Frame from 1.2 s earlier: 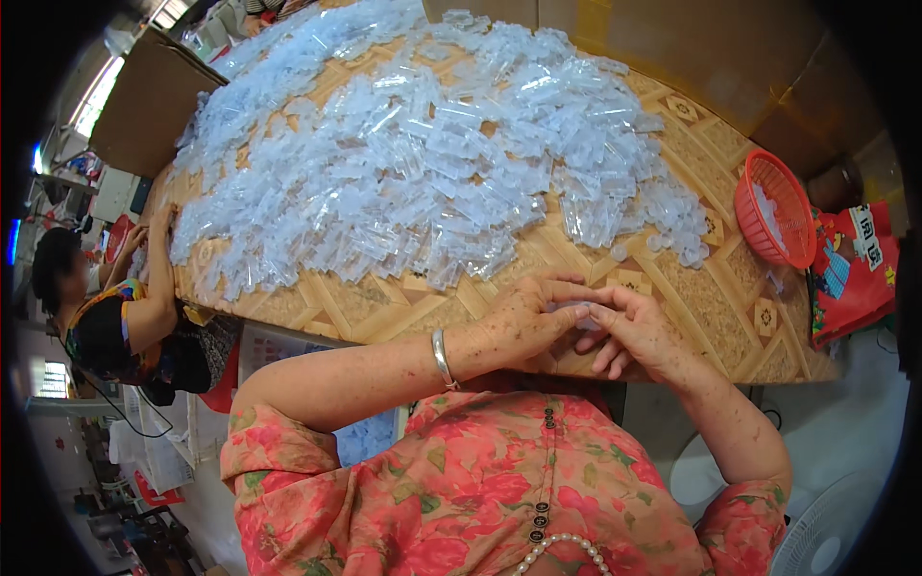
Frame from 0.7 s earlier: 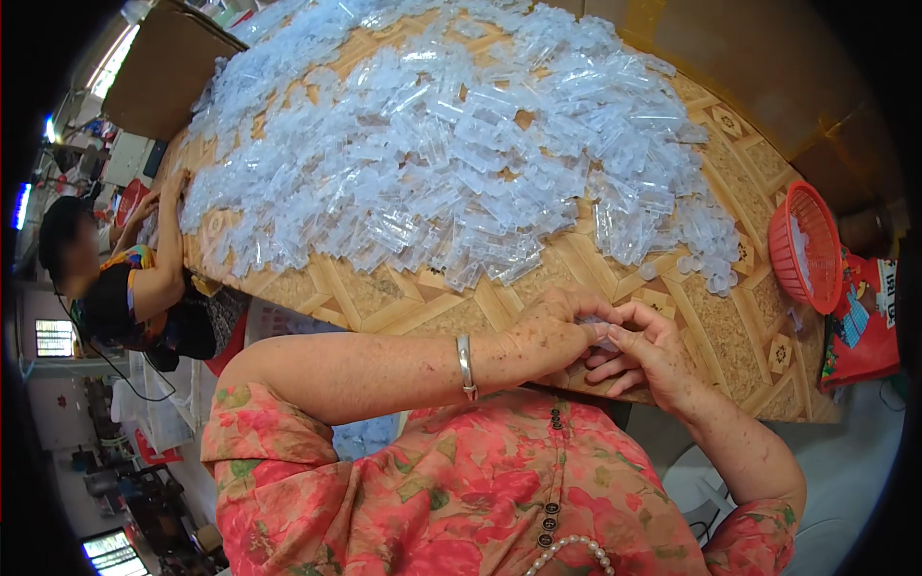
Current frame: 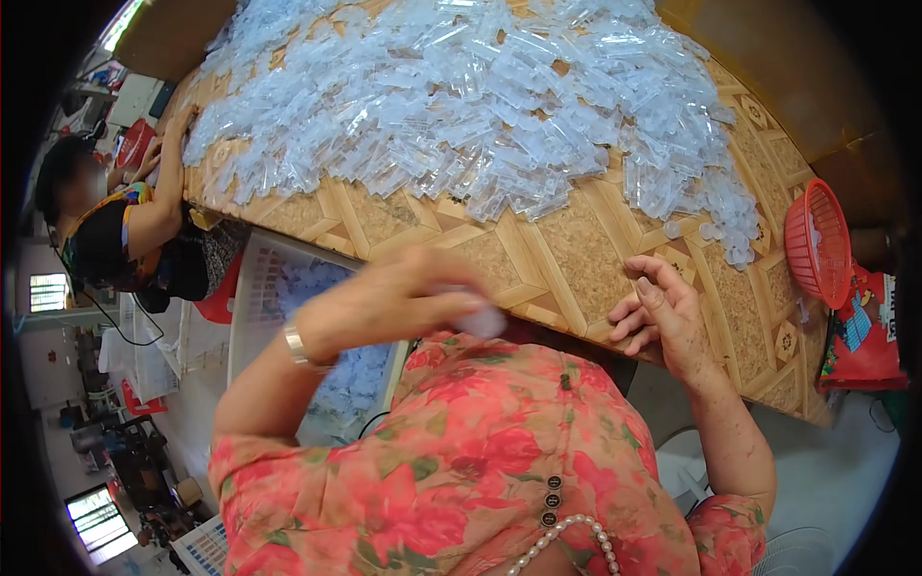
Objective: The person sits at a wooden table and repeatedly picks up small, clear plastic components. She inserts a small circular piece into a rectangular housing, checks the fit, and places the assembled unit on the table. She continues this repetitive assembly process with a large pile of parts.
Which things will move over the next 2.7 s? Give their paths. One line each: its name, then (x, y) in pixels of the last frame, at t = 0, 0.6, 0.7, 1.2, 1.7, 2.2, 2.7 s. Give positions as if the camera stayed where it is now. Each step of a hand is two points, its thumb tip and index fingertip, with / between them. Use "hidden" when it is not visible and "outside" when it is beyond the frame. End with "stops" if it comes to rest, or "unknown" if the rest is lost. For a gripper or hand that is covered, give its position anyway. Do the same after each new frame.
clear rectangular plastic housing: hidden hidden hidden (500, 207) (619, 266) (625, 266) (628, 271)
left hand: (471, 311)/(474, 303) (497, 221)/(490, 159) (487, 212)/(481, 155) (519, 224)/(518, 166) (598, 289)/(617, 235) (600, 290)/(624, 242) (600, 300)/(624, 238)
right hand: (638, 276)/(625, 264) (645, 282)/(632, 272) (646, 285)/(633, 273) (648, 288)/(635, 273) (650, 284)/(648, 256) (683, 256)/(697, 230) (690, 181)/(706, 157)

